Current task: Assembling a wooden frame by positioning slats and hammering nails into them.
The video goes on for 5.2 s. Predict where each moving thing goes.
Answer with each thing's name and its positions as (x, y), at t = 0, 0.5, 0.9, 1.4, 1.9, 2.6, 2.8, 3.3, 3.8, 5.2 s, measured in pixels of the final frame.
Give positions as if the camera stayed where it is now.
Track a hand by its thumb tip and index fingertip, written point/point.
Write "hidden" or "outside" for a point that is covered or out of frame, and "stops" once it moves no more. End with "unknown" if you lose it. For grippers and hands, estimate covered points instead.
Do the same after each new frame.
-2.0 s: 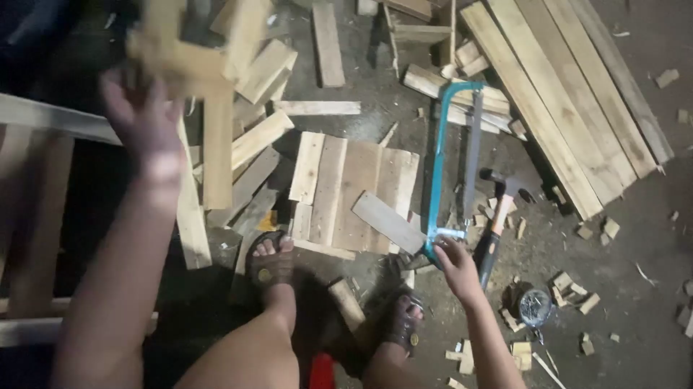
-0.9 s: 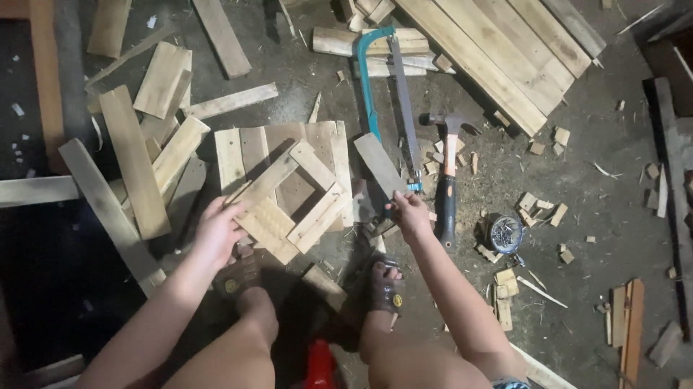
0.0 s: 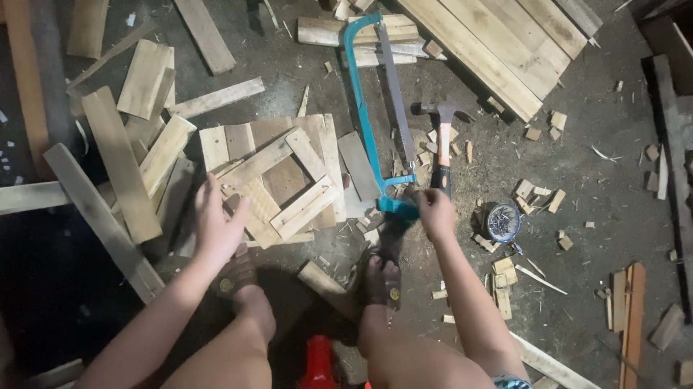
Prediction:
claw hammer with orange and black handle: (443, 157) (443, 160) (436, 165) (423, 171) (346, 197) (357, 196) (360, 200) (363, 193) (352, 187) (383, 190)
left hand: (248, 200)/(210, 176) (270, 226)/(263, 194) (282, 241)/(276, 202) (278, 243)/(281, 210) (280, 242)/(280, 207) (278, 242)/(280, 207) (278, 241)/(280, 206) (279, 240)/(280, 206) (281, 237)/(281, 204) (242, 193)/(224, 169)
right hand: (418, 195)/(421, 193) (435, 201)/(455, 192) (418, 192)/(423, 194) (406, 203)/(410, 204) (353, 244)/(355, 222) (364, 239)/(367, 215) (365, 237)/(367, 217) (369, 234)/(369, 212) (363, 232)/(363, 214) (378, 231)/(380, 223)

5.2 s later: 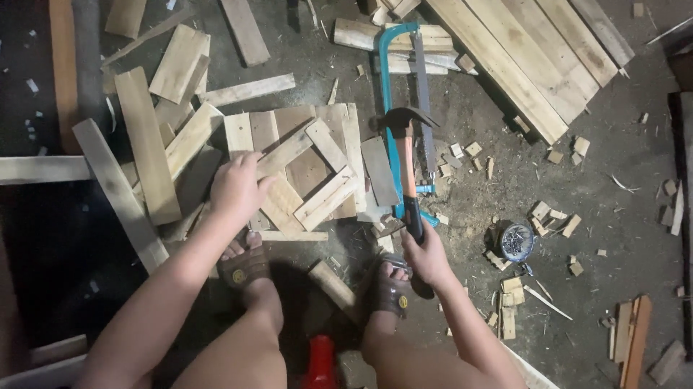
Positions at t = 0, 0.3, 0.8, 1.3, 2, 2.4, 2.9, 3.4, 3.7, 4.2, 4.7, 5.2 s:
small square wooden frame: (300, 176) (305, 206) (316, 210) (321, 216) (321, 212) (294, 187) (300, 181) (304, 183) (304, 181) (304, 180) (298, 172) (302, 176)
claw hammer with orange and black handle: (409, 193) (405, 194) (386, 201) (377, 202) (383, 200) (405, 197) (383, 210) (371, 208) (389, 202) (387, 187) (368, 182) (366, 188)
left hand: (272, 182)/(257, 158) (282, 206)/(262, 191) (292, 186)/(281, 182) (312, 190)/(311, 181) (299, 188)/(301, 167) (277, 182)/(276, 161) (267, 183)/(259, 162) (291, 209)/(286, 189) (293, 211)/(289, 188) (298, 217)/(287, 191) (331, 223)/(324, 180) (337, 224)/(336, 180)
right hand: (402, 233)/(404, 226) (399, 236)/(403, 226) (377, 244)/(381, 229) (372, 245)/(375, 231) (379, 243)/(380, 227) (383, 244)/(385, 228) (385, 249)/(387, 234) (375, 248)/(383, 231) (389, 240)/(394, 219) (386, 227)/(391, 210) (371, 221)/(378, 209) (372, 227)/(378, 212)

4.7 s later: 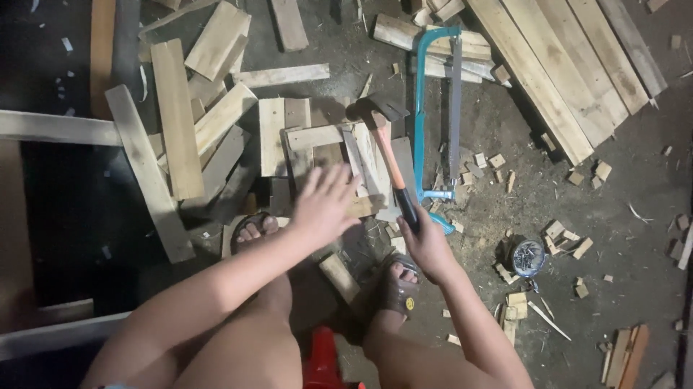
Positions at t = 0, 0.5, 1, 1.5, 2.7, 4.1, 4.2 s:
claw hammer with orange and black handle: (398, 184) (394, 190) (398, 192) (396, 204) (415, 193) (405, 189) (413, 193)
left hand: (356, 220)/(356, 176) (358, 222)/(365, 177) (357, 223)/(364, 177) (354, 219)/(353, 201) (317, 203)/(304, 167) stops
right hand: (398, 222)/(404, 212) (396, 228)/(402, 215) (399, 229)/(405, 215) (396, 244)/(402, 225) (405, 236)/(413, 222) (401, 232)/(410, 224) (409, 233)/(416, 220)

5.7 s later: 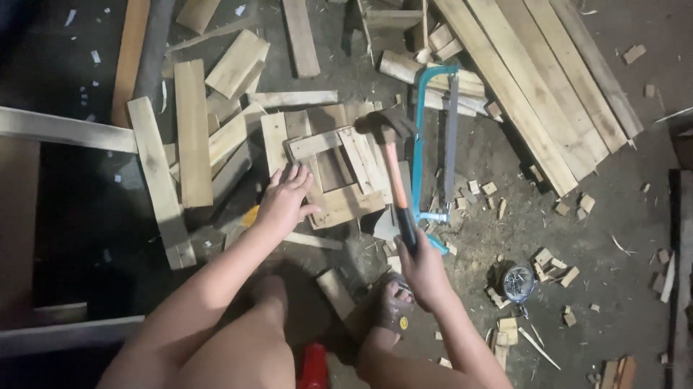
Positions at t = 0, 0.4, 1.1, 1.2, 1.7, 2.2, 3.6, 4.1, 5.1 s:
small square wooden frame: (336, 175) (333, 176) (335, 177) (334, 177) (333, 176) (333, 176) (313, 157) (309, 160) (323, 178)
claw hammer with orange and black handle: (401, 201) (408, 210) (412, 243) (411, 244) (415, 242) (411, 242) (417, 243) (414, 240) (416, 258)
left hand: (320, 212)/(310, 176) (303, 196)/(289, 184) (301, 202)/(300, 183) (302, 203)/(299, 182) (316, 230)/(312, 193) (303, 218)/(300, 216) (320, 186)/(317, 162) (272, 206)/(249, 159) (288, 214)/(284, 221)
right hand: (398, 247)/(405, 234) (400, 251)/(408, 239) (409, 287)/(414, 273) (409, 286)/(412, 276) (410, 283)/(412, 273) (406, 283)/(407, 276) (409, 284)/(410, 270) (410, 283)/(412, 270) (415, 300)/(422, 278)

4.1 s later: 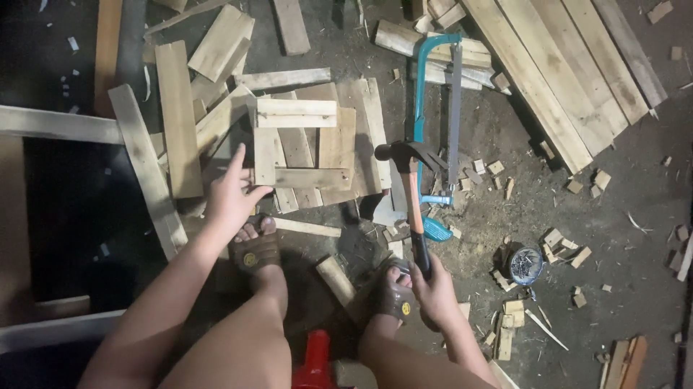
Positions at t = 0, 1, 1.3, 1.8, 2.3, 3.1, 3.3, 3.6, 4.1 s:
small square wooden frame: (304, 145) (320, 163) (318, 164) (320, 169) (321, 166) (322, 169) stops
claw hammer with orange and black handle: (416, 225) (419, 244) (409, 248) (416, 242) (400, 247) (438, 263) (401, 251) (431, 260) (425, 249)
left hand: (268, 194)/(241, 146) (284, 202)/(281, 209) (288, 204)/(284, 213) (285, 207)/(283, 214) (286, 207)/(284, 214) stops
right hand: (412, 270)/(414, 256) (418, 286)/(425, 264) (416, 286)/(420, 270) (420, 283)/(427, 266) (417, 292)/(422, 282) (428, 282)/(436, 257) (408, 287)/(418, 282) (421, 288)/(426, 269) (418, 281)/(425, 266)

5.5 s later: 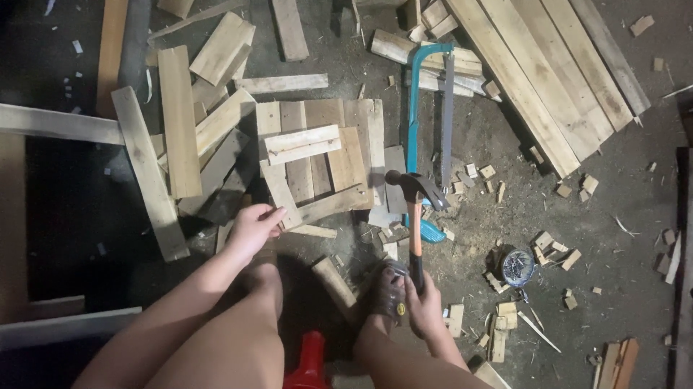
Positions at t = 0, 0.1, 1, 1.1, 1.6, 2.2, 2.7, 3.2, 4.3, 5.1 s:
small square wooden frame: (316, 175) (315, 174) (312, 173) (311, 172) (309, 176) (309, 168) (316, 172) (316, 171) (319, 184) (330, 215)
claw hammer with orange and black handle: (416, 246) (416, 245) (423, 245) (423, 245) (422, 247) (426, 248) (422, 235) (413, 223) (418, 232) (418, 232)
left hand: (282, 213)/(282, 217) (281, 210)/(281, 216) (324, 223)/(319, 190) (339, 223)/(334, 181) (328, 211)/(328, 195) (328, 208)/(327, 186) (317, 149)/(317, 111) (316, 153)/(319, 124) (341, 140)/(346, 117) (316, 193)/(308, 162)
right hand: (406, 282)/(406, 273) (407, 282)/(409, 273) (412, 278)/(412, 272) (411, 278)/(411, 267) (409, 283)/(410, 280) (416, 282)/(418, 277) (430, 276)/(441, 259) (405, 241)/(418, 218) (376, 219)/(398, 195) (380, 219)/(401, 198)

